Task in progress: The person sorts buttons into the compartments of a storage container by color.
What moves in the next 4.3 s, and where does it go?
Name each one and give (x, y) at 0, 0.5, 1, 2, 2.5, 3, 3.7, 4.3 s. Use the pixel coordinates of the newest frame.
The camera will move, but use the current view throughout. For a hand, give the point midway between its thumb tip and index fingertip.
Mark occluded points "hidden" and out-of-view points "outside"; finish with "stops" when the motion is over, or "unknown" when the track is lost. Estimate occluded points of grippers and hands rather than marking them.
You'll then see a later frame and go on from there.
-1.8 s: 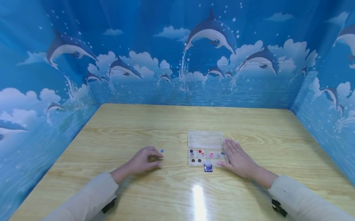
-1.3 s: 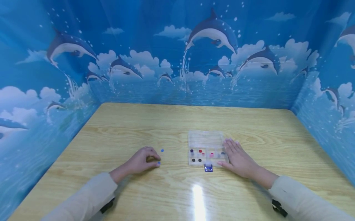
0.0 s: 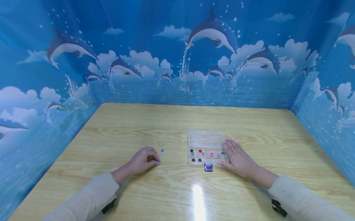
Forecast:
small blue button: (159, 163) (160, 163) (162, 161) (167, 160) (170, 159) (174, 158) (181, 158) (182, 158)
left hand: (159, 163) (158, 164) (161, 162) (166, 160) (169, 160) (172, 159) (179, 159) (180, 159)

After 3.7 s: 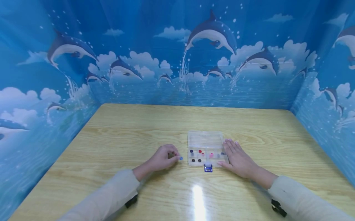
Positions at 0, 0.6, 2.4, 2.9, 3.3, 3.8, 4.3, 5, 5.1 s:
small blue button: (181, 158) (182, 159) (195, 157) (200, 157) (205, 157) (210, 157) (215, 158) hidden hidden
left hand: (179, 159) (180, 159) (193, 157) (198, 158) (202, 157) (209, 157) (213, 158) stops

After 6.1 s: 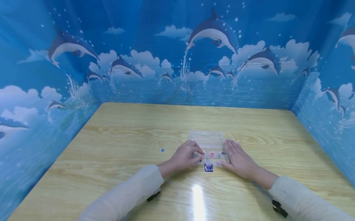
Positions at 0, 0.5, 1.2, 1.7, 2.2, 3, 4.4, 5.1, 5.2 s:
left hand: (203, 157) (195, 155) (190, 154) (183, 153) (178, 152) (170, 152) (163, 150) stops

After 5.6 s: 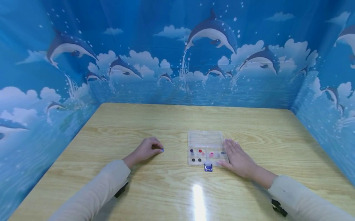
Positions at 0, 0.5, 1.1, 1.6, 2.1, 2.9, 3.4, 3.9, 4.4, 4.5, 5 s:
small blue button: (163, 150) (163, 151) (163, 150) (165, 150) (167, 150) (172, 150) (175, 150) (178, 148) (183, 148) (185, 148) (190, 148)
left hand: (162, 151) (162, 151) (162, 151) (163, 151) (166, 151) (170, 151) (173, 151) (177, 149) (182, 149) (183, 149) (188, 148)

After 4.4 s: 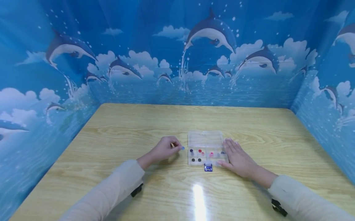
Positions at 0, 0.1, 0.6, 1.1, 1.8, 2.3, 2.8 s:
small blue button: (183, 148) (184, 148) (189, 148) (193, 149) (201, 151) (207, 152) (210, 155)
left hand: (181, 149) (182, 149) (188, 148) (191, 150) (199, 152) (204, 154) (208, 156)

